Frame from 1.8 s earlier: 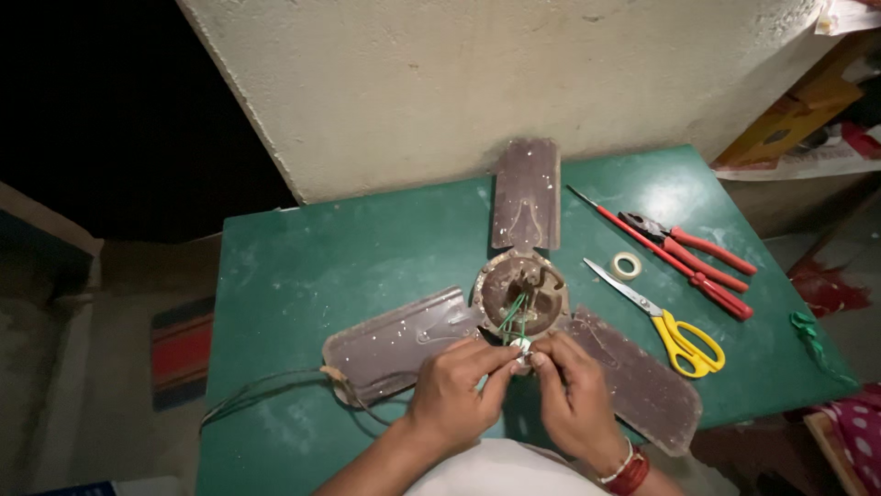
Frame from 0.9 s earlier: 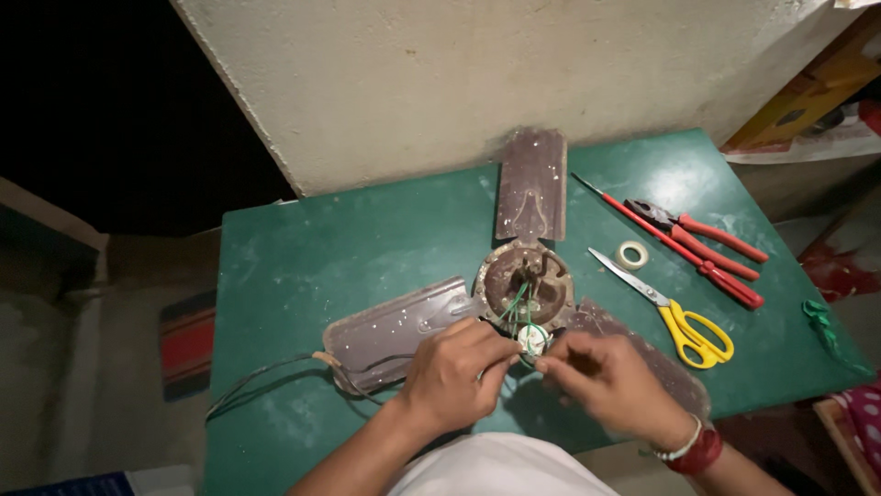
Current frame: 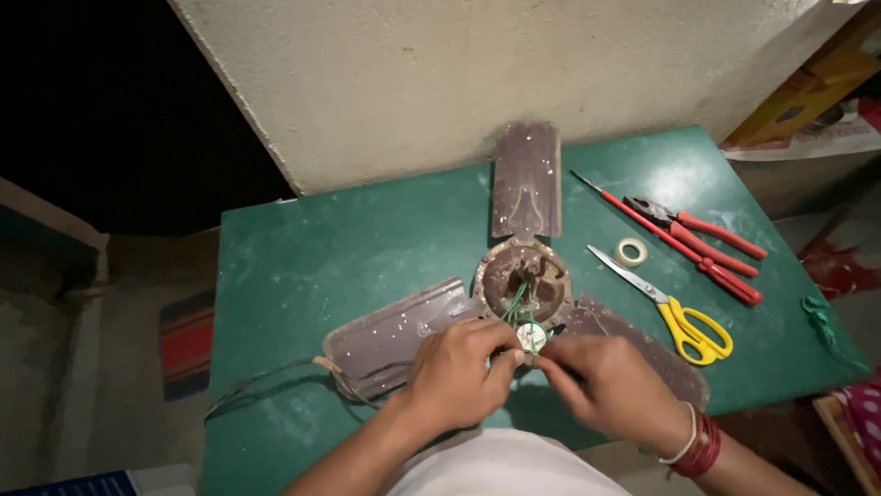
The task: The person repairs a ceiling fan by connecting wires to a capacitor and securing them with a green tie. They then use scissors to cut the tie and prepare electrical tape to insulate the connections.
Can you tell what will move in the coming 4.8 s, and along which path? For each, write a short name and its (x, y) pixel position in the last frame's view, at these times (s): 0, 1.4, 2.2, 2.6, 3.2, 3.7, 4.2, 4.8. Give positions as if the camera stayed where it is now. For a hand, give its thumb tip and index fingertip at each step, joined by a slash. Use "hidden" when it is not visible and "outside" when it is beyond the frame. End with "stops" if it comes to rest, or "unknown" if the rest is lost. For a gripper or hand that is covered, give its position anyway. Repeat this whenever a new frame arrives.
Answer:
white cylindrical capacitor: (530, 340) (533, 339) (534, 344) (532, 342) (512, 327) (522, 338) (541, 346) (524, 340)
black cable with taped joints: (325, 362) (333, 364) (327, 360) (329, 366) (316, 361) (325, 364) (350, 379) (325, 356)
left hand: (515, 353)/(513, 350) (522, 349)/(528, 348) (514, 357)/(520, 352) (525, 362)/(533, 353) (502, 350)/(500, 339) (513, 350)/(506, 347) (541, 371)/(535, 380) (518, 361)/(521, 356)
right hand: (546, 370)/(539, 355) (562, 346)/(534, 382) (562, 377)/(552, 351) (549, 368)/(545, 350) (597, 343)/(587, 330) (539, 356)/(545, 360) (568, 360)/(570, 399) (555, 351)/(522, 323)

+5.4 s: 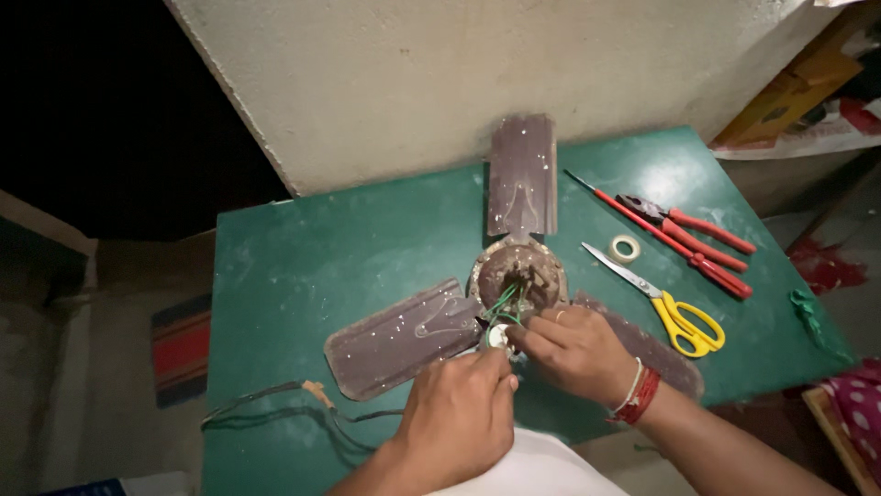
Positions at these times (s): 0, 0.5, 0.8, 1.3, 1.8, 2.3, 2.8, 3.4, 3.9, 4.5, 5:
white cylindrical capacitor: (500, 339) (517, 351) stops
black cable with taped joints: (315, 391) (305, 381) (315, 390) (315, 397) outside outside outside outside outside outside (463, 316)
left hand: (512, 383)/(499, 383) (490, 367)/(491, 354) (491, 381)/(494, 371) (508, 423)/(511, 390) (469, 397)/(463, 378) outside outside (280, 475)/(298, 480) (366, 334)/(366, 348) (441, 373)/(421, 369) (467, 405)/(467, 394)
right hand: (537, 352)/(521, 332) (547, 352)/(539, 330) (550, 388)/(550, 360) (542, 407)/(539, 397) (563, 372)/(565, 360) (624, 398)/(626, 389) (599, 369)/(601, 382) (471, 437)/(482, 434) (461, 409)/(465, 413) (452, 400)/(450, 399) (490, 400)/(481, 393)

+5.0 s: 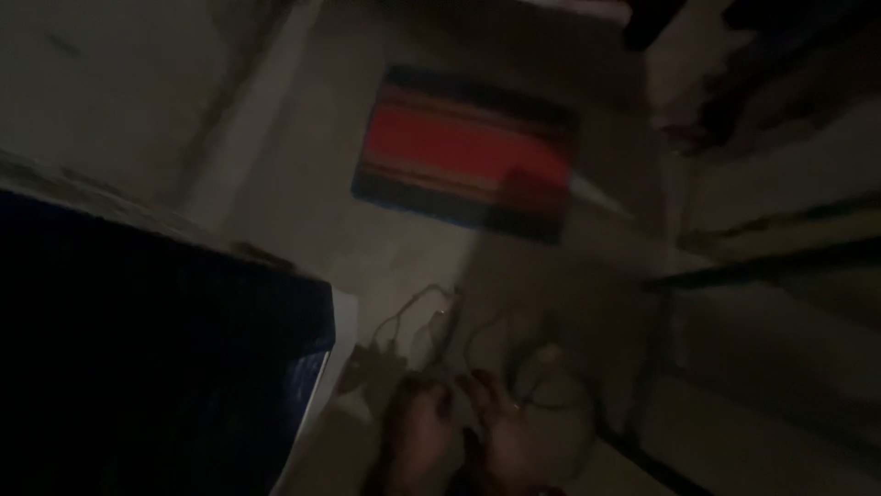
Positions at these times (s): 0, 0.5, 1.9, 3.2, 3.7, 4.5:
brown three-blade ceiling fan: (510, 315) (510, 315) (510, 315) (510, 315) (510, 315) (563, 304)
black cable with taped joints: (443, 338) (449, 392) (716, 299) (506, 371) (372, 320) (352, 309)
left hand: (441, 422)/(445, 411) (367, 426)/(374, 378) (405, 108)/(390, 72) (453, 298)/(430, 264) (517, 406)/(521, 373) (424, 284)/(411, 282)
right hand: (461, 421)/(455, 413) (480, 433)/(471, 425) outside (592, 429)/(590, 426) (533, 408)/(538, 391) (598, 408)/(621, 351)

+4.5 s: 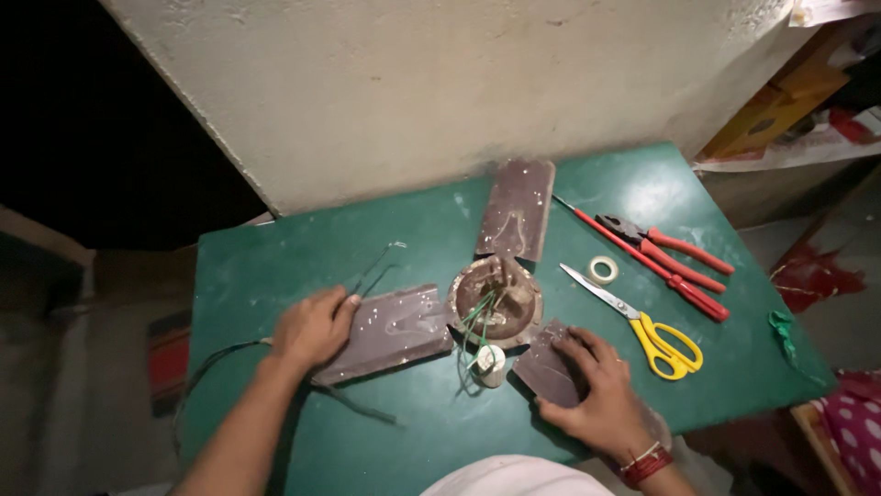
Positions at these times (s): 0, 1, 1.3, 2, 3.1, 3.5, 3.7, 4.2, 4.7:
brown three-blade ceiling fan: (496, 302) (517, 291) stops
black cable with taped joints: (267, 342) (278, 361) (283, 368) (279, 400) (285, 411) (278, 414) (283, 417) (319, 467) (300, 429)
left hand: (354, 300)/(342, 300) (383, 359)/(377, 350) (387, 359)/(381, 354) (405, 440)/(399, 438) (477, 413)/(475, 407) (475, 415)/(473, 405) (487, 420)/(484, 411) (507, 410)/(509, 409) (485, 397)/(487, 385)
right hand: (540, 403)/(557, 342) (538, 366)/(550, 333) (461, 431)/(461, 397) (475, 386)/(468, 361) (501, 413)/(498, 386) (495, 415)/(495, 395) (505, 412)/(503, 399) (514, 403)/(519, 399) (503, 396)/(501, 381)

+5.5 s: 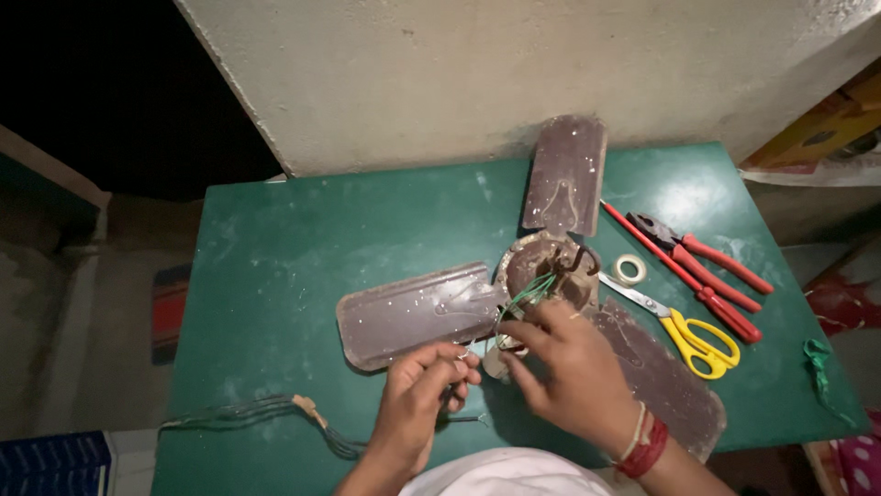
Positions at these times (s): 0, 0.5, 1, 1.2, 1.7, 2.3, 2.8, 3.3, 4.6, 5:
white cylindrical capacitor: (500, 358) (497, 350) (505, 345) (506, 345) (522, 337) (518, 342) (511, 339) (511, 339) (535, 329) (531, 333)
black cable with taped joints: (308, 408) (311, 400) (319, 391) (321, 389) (338, 382) (349, 369) (351, 367) (336, 366) (339, 343) (336, 343)
left hand: (459, 365)/(474, 366) (462, 348)/(470, 346) (490, 349)/(495, 348) (490, 346)/(497, 347) (521, 341)/(526, 335) (514, 339)/(521, 334) (505, 326)/(507, 316) (476, 326)/(482, 318) (529, 325)/(534, 305) (525, 331)/(533, 312)
right hand: (512, 360)/(507, 332) (517, 349)/(513, 333) (521, 340)/(523, 327) (523, 337)/(521, 323) (545, 322)/(534, 309) (551, 325)/(540, 315) (561, 335)/(555, 316) (557, 337)/(556, 324) (561, 335)/(553, 313) (548, 343)/(551, 313)

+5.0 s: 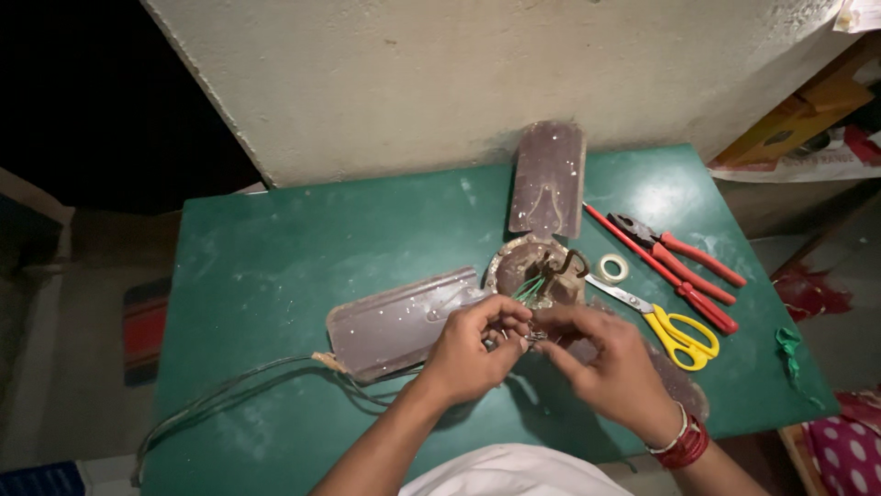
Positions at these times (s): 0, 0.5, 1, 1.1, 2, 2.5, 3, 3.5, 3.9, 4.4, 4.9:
black cable with taped joints: (328, 361) (325, 362) (323, 363) (327, 367) (352, 374) (350, 370) (341, 366) (339, 361) (335, 362) (334, 357) (332, 353)
left hand: (518, 339)/(525, 319) (519, 345)/(518, 316) (523, 346)/(530, 318) (524, 346)/(531, 318) (542, 338)/(547, 341) (544, 339)/(542, 327) (530, 336)/(532, 330) (531, 345)/(533, 335) (527, 344)/(527, 336) (530, 348)/(529, 332) (532, 355)/(532, 343)
right hand: (541, 349)/(543, 320) (543, 346)/(540, 323) (542, 350)/(537, 324) (545, 350)/(537, 329) (564, 344)/(560, 319) (559, 324)/(561, 342) (562, 354)/(551, 314) (550, 337)/(549, 347) (561, 326)/(543, 342) (552, 345)/(550, 326) (555, 341)/(550, 357)

